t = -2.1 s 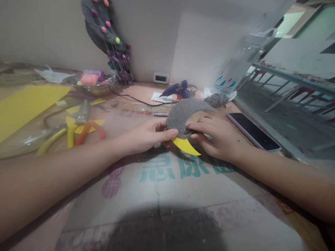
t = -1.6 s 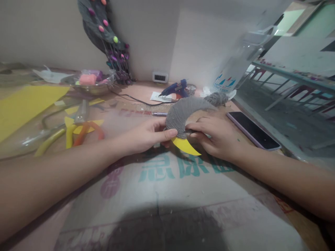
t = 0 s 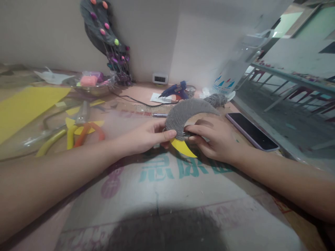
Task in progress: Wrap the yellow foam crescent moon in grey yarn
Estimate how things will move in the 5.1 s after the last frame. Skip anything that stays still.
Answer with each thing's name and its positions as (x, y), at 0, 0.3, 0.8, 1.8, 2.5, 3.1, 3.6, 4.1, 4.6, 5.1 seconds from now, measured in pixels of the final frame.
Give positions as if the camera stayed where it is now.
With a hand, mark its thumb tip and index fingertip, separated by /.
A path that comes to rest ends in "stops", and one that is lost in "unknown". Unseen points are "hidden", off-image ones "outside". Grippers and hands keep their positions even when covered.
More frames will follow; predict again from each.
right hand: (190, 137)/(184, 133) (190, 135)/(183, 133) (192, 135)/(185, 130) (186, 138)/(185, 141) (183, 141)/(184, 144) (184, 139)/(186, 144) (186, 138)/(183, 140) (190, 136)/(183, 132) stops

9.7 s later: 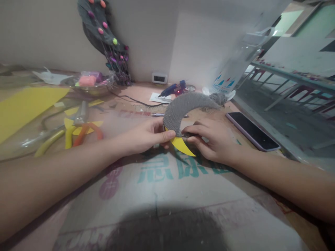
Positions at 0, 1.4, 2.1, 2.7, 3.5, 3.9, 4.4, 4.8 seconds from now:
right hand: (188, 138)/(183, 134) (188, 139)/(182, 136) (187, 138)/(182, 137) (188, 140)/(182, 136) (187, 138)/(182, 134) (188, 136)/(182, 133) (189, 136)/(184, 134) (180, 139)/(185, 135)

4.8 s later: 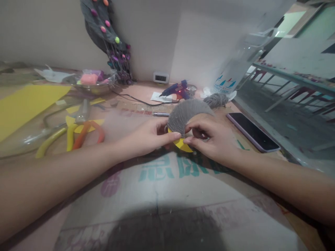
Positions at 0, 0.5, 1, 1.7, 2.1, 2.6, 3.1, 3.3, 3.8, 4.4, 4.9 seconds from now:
left hand: (184, 137)/(179, 137) (184, 136)/(178, 137) (183, 138)/(180, 137) (184, 139)/(181, 141) (184, 139)/(178, 145) (183, 134)/(179, 140) (183, 136)/(178, 140) (183, 136)/(178, 140) (182, 136)/(178, 139) (183, 137)/(176, 141) (183, 138)/(176, 142)
right hand: (181, 139)/(186, 135) (188, 130)/(188, 136) (185, 137)/(184, 141) (182, 135)/(190, 142) (184, 133)/(191, 141) (185, 133)/(187, 139) (185, 135)/(185, 140) (182, 138)/(186, 140) (184, 135)/(184, 140) (186, 140)/(185, 141) (187, 141)/(186, 142)

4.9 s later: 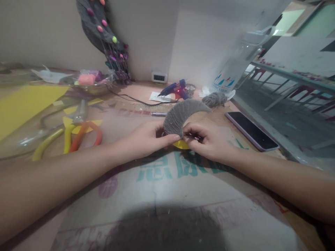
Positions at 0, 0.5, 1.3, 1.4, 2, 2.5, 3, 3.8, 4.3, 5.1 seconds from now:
left hand: (181, 138)/(175, 141) (181, 137)/(173, 140) (182, 141)/(181, 143) (182, 139)/(180, 142) (182, 138)/(178, 141) (181, 137)/(179, 140) (182, 137)/(177, 142) (179, 131)/(175, 134) stops
right hand: (186, 141)/(185, 142) (180, 138)/(183, 140) (181, 136)/(185, 141) (182, 135)/(184, 140) (182, 137)/(186, 141) (182, 136)/(183, 139) (184, 136)/(184, 140) (189, 134)/(180, 123) (188, 132)/(181, 128) (188, 133)/(181, 129)

